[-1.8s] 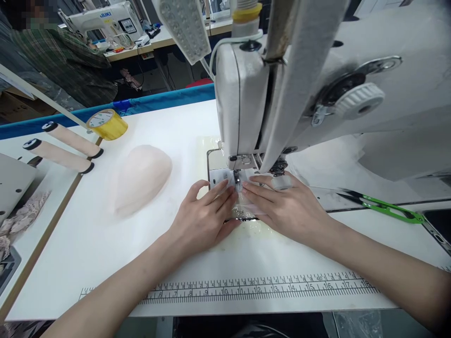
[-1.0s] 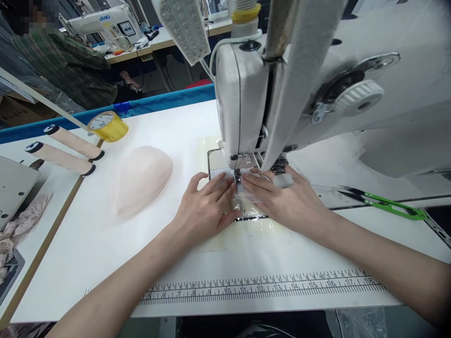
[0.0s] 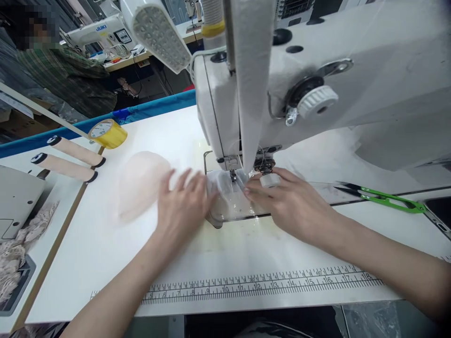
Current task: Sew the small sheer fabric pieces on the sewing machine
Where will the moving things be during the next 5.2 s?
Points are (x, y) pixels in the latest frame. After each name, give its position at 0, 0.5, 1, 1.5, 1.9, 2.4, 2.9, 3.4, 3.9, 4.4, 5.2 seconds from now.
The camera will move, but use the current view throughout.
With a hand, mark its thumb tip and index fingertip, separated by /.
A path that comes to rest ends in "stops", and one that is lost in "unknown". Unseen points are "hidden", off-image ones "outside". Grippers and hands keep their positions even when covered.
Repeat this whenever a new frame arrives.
sheer pale pink fabric piece: (233, 192) (235, 192) (236, 191) (233, 189) (233, 189) (235, 194) (234, 189) (234, 186) (233, 185) (232, 183) (191, 230)
left hand: (220, 197)/(218, 180) (239, 210)/(236, 189) (244, 212)/(236, 188) (236, 209)/(236, 189) (234, 193)/(234, 183) (230, 208)/(236, 194) (232, 209)/(236, 193) (233, 205)/(236, 189) (234, 212)/(236, 195) (233, 201)/(232, 182) (181, 216)/(190, 224)
right hand: (266, 189)/(250, 193) (262, 196)/(242, 198) (260, 193)/(244, 191) (252, 192)/(239, 193) (241, 183)/(242, 183) (243, 208)/(239, 203) (242, 211)/(237, 199) (242, 203)/(237, 194) (242, 201)/(236, 195) (242, 193)/(237, 186) (198, 223)/(200, 225)

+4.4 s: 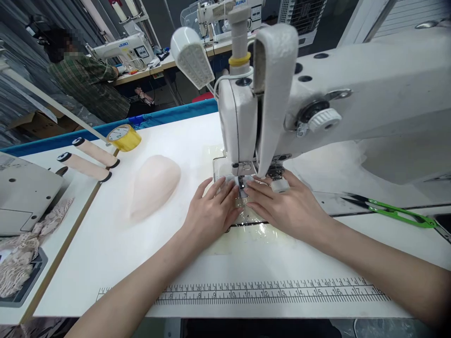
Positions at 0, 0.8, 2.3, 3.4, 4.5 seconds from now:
sheer pale pink fabric piece: (241, 189) (203, 230) hidden hidden hidden
sheer pale pink fabric piece: hidden hidden hidden (285, 251) (258, 229)
left hand: (241, 206)/(241, 188) (195, 216)/(202, 225) (182, 208)/(185, 206) (274, 236)/(268, 248) (257, 222)/(244, 245)
right hand: (250, 199)/(246, 192) (210, 224)/(211, 227) (275, 223)/(257, 223) (256, 199)/(251, 203) (257, 221)/(249, 208)

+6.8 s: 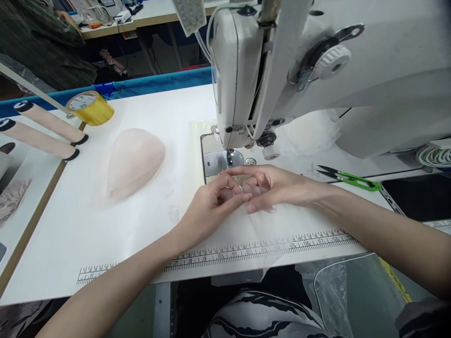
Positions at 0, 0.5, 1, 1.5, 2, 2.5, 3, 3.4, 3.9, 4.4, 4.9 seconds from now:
sheer pale pink fabric piece: (247, 202) (239, 193) (238, 191) (238, 190) (237, 191) (235, 194) (250, 214) (253, 216) (237, 212) (236, 184) (241, 183)
left hand: (248, 194)/(236, 199) (230, 187)/(233, 186) (229, 187)/(234, 185) (229, 186)/(231, 188) (230, 187)/(230, 193) (233, 187)/(234, 184) (244, 204)/(246, 203) (246, 209)/(249, 210) (229, 208)/(227, 222) (229, 188)/(231, 177) (235, 197)/(240, 181)
right hand: (244, 210)/(221, 176) (244, 186)/(245, 191) (245, 185)/(241, 186) (246, 185)/(237, 182) (248, 185)/(242, 189) (252, 194)/(242, 196) (265, 221)/(258, 222) (263, 225)/(259, 226) (250, 209)/(248, 220) (235, 171)/(235, 177) (236, 167)/(237, 171)

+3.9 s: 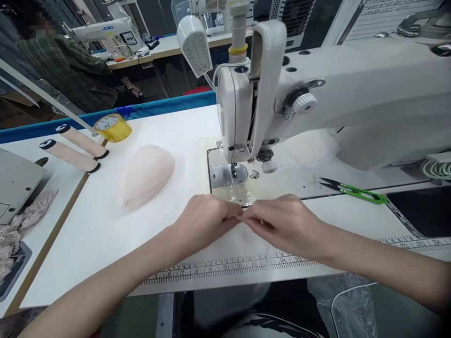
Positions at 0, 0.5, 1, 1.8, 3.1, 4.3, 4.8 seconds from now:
sheer pale pink fabric piece: (240, 222) (240, 195) (244, 195) (245, 192) (239, 189) (242, 195) (237, 178)
left hand: (233, 218)/(231, 232) (233, 199)/(234, 188) (239, 208)/(243, 193) (237, 205)/(241, 190) (239, 200)/(239, 184) (217, 197)/(229, 204) (234, 182)/(217, 192)
right hand: (252, 219)/(251, 230) (238, 183)/(239, 189) (240, 179)/(241, 182) (253, 176)/(253, 175) (245, 184)/(244, 174) (257, 191)/(247, 191) (252, 170)/(249, 177)

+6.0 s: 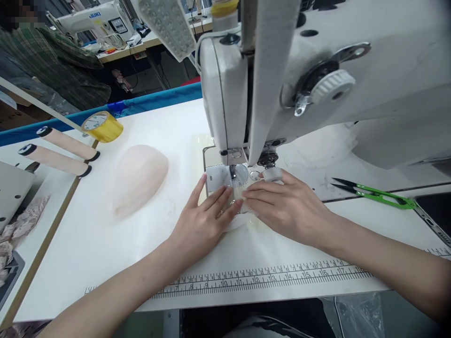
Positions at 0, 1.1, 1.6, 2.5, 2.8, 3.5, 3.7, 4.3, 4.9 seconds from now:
sheer pale pink fabric piece: (240, 202) (237, 195) (239, 197) (235, 188) (235, 187) (234, 184) (234, 184) (230, 187) (237, 188)
left hand: (230, 216)/(242, 200) (232, 200)/(241, 191) (232, 211)/(241, 198) (227, 199)/(238, 189) (228, 197)/(237, 187) (227, 192)/(238, 183) (227, 192)/(237, 182) (226, 194)/(223, 187) (226, 198)/(237, 184)
right hand: (252, 197)/(248, 206) (246, 189)/(242, 192) (249, 193)/(244, 198) (251, 185)/(241, 192) (251, 183)/(242, 186) (253, 178)/(245, 183) unknown

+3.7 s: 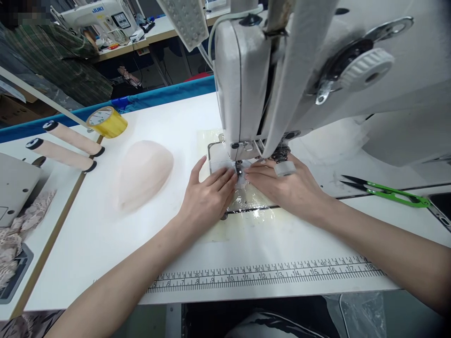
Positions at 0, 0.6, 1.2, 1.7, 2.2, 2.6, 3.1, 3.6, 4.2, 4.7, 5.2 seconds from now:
sheer pale pink fabric piece: (240, 180) (236, 183) (243, 184) (244, 182) (243, 181) (241, 182) (240, 183) (241, 195) (242, 184) (242, 179) (241, 179)
left hand: (233, 188)/(243, 179) (232, 190)/(229, 183) (231, 194)/(243, 181) (236, 196)/(243, 180) (237, 196)/(243, 178) (241, 213)/(244, 197) (232, 196)/(243, 181) (235, 193)/(244, 188) (234, 207)/(246, 193) (234, 203)/(246, 188) (234, 203)/(246, 192)

